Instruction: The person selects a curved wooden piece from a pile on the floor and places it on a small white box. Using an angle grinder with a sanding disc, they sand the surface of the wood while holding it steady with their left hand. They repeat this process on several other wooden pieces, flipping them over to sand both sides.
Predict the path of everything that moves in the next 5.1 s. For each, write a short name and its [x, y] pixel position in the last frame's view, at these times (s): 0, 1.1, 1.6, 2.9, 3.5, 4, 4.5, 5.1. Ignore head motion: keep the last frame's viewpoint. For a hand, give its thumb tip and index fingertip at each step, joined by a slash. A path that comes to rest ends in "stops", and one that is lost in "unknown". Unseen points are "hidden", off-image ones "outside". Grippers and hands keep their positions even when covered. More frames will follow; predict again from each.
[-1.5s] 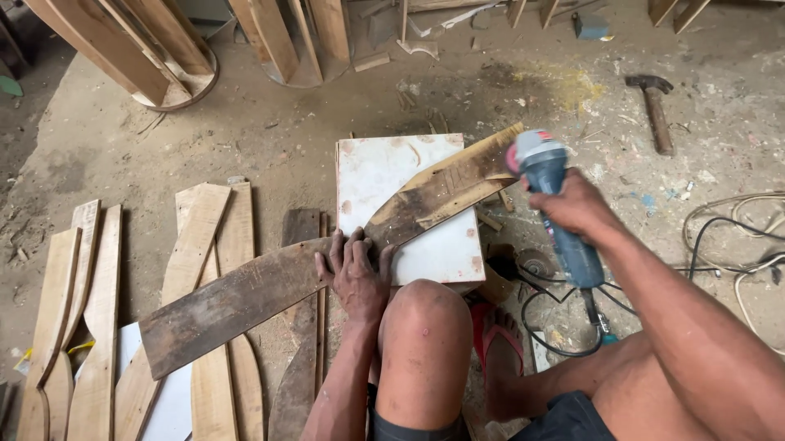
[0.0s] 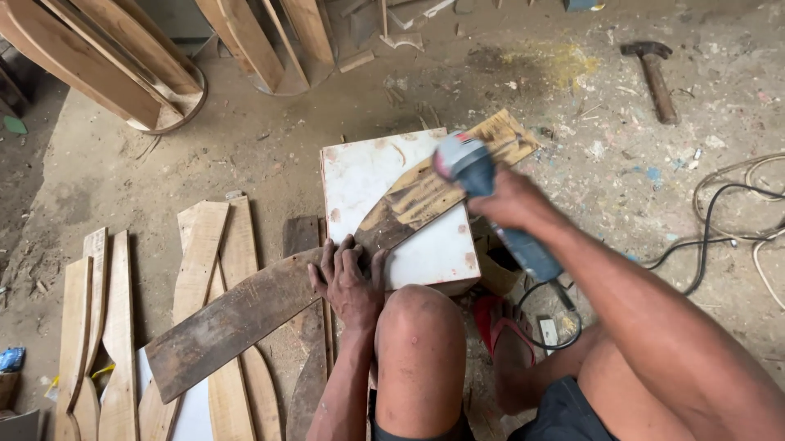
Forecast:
curved wooden plank: [374, 235] [372, 235] [375, 233] [375, 233] [369, 236] [369, 235] [402, 203] [416, 209]
blue angle grinder: [497, 202] [528, 167] [459, 197] [560, 193] [483, 224] [576, 181] [590, 154] [505, 185]
left hand: [385, 250]/[362, 251] [389, 249]/[364, 250] [387, 249]/[364, 251] [387, 251]/[364, 252] [385, 253]/[361, 253] [384, 251]/[360, 252] [423, 218]/[393, 208] [276, 265]/[247, 270]
right hand: [457, 212]/[486, 189] [489, 173]/[521, 157] [428, 204]/[456, 181] [520, 198]/[551, 181] [456, 233]/[480, 206] [543, 179]/[568, 174] [574, 154]/[587, 146] [476, 184]/[499, 168]

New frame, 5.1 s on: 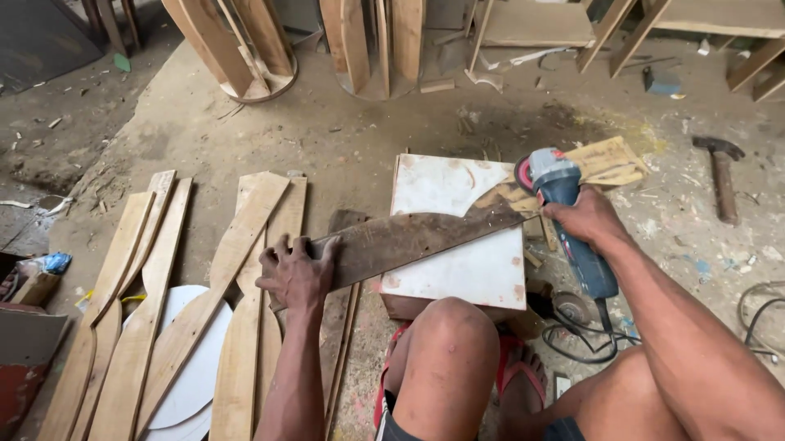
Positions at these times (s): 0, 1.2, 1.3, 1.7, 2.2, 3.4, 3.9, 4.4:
curved wooden plank: [476, 222] [469, 224] [500, 202] [470, 221] [467, 219] [472, 223] [479, 211] [468, 222]
blue angle grinder: [572, 220] [525, 246] [514, 259] [573, 222] [553, 239] [586, 236] [513, 262] [598, 252]
right hand: [543, 212]/[567, 203] [488, 245]/[514, 226] [484, 256]/[508, 232] [538, 215]/[570, 205] [521, 234]/[552, 218] [553, 221]/[582, 211] [483, 259]/[508, 243] [568, 237]/[602, 228]

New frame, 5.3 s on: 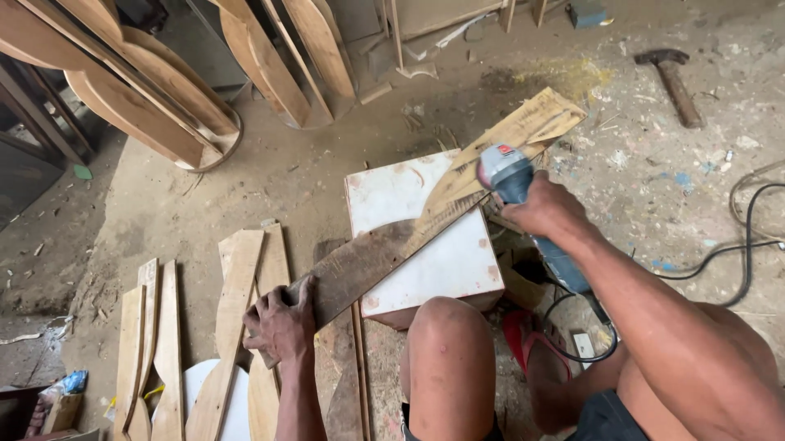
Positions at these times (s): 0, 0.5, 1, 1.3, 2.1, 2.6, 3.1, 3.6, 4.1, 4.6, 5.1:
curved wooden plank: [424, 224] [426, 213] [424, 224] [427, 222] [435, 207] [430, 187] [433, 185] [429, 182] [445, 183] stops
blue angle grinder: [535, 217] [472, 244] [515, 227] [527, 223] [487, 245] [491, 205] [417, 260] [465, 216] [410, 263] [497, 196] [426, 269]
left hand: [308, 279]/[288, 289] [308, 278]/[287, 288] [307, 280]/[288, 290] [308, 281]/[287, 290] [320, 281]/[297, 289] [383, 277]/[326, 270] [360, 283]/[300, 273] [329, 288]/[317, 293] [326, 293]/[331, 302] [327, 293]/[334, 303] [315, 304]/[331, 296]
right hand: [503, 210]/[534, 190] [445, 249]/[471, 218] [488, 223]/[518, 201] [495, 221]/[526, 199] [455, 249]/[485, 223] [465, 206]/[484, 200] [385, 271]/[409, 238] [429, 227]/[459, 201] [378, 274]/[403, 245] [460, 205]/[491, 187] [395, 281]/[420, 246]

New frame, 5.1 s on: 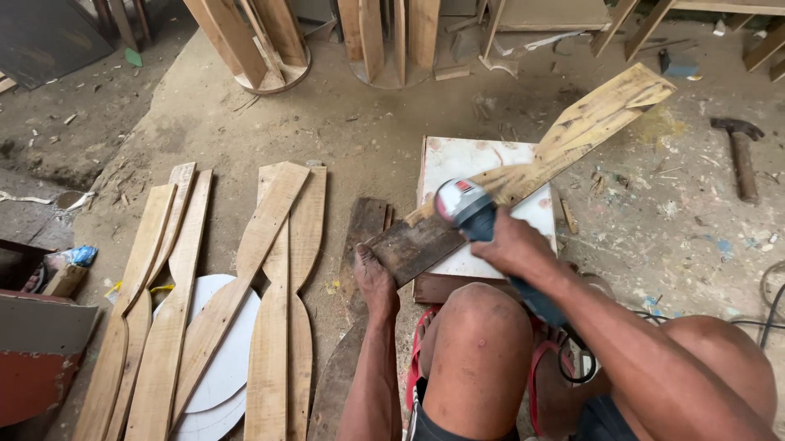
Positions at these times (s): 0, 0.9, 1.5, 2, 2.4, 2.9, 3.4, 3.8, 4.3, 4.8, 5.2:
blue angle grinder: [499, 249] [467, 253] [529, 238] [513, 242] [518, 246] [564, 218] [493, 272] [576, 235] [496, 274] [584, 230] [548, 240]
left hand: [371, 250]/[380, 249] [365, 245]/[372, 244] [372, 236]/[375, 241] [370, 232]/[366, 239] [371, 238]/[368, 247] [369, 237]/[368, 246] [372, 235]/[366, 246] [373, 236]/[374, 253] [371, 238]/[370, 252] [374, 235]/[375, 246] [357, 242]/[374, 244]
right hand: [467, 250]/[497, 225] [444, 261]/[465, 236] [499, 234]/[528, 218] [488, 248]/[513, 221] [493, 246]/[516, 227] [534, 214]/[565, 201] [469, 281]/[494, 247] [547, 228]/[580, 213] [474, 287]/[498, 252] [557, 223]/[587, 211] [524, 237]/[551, 220]

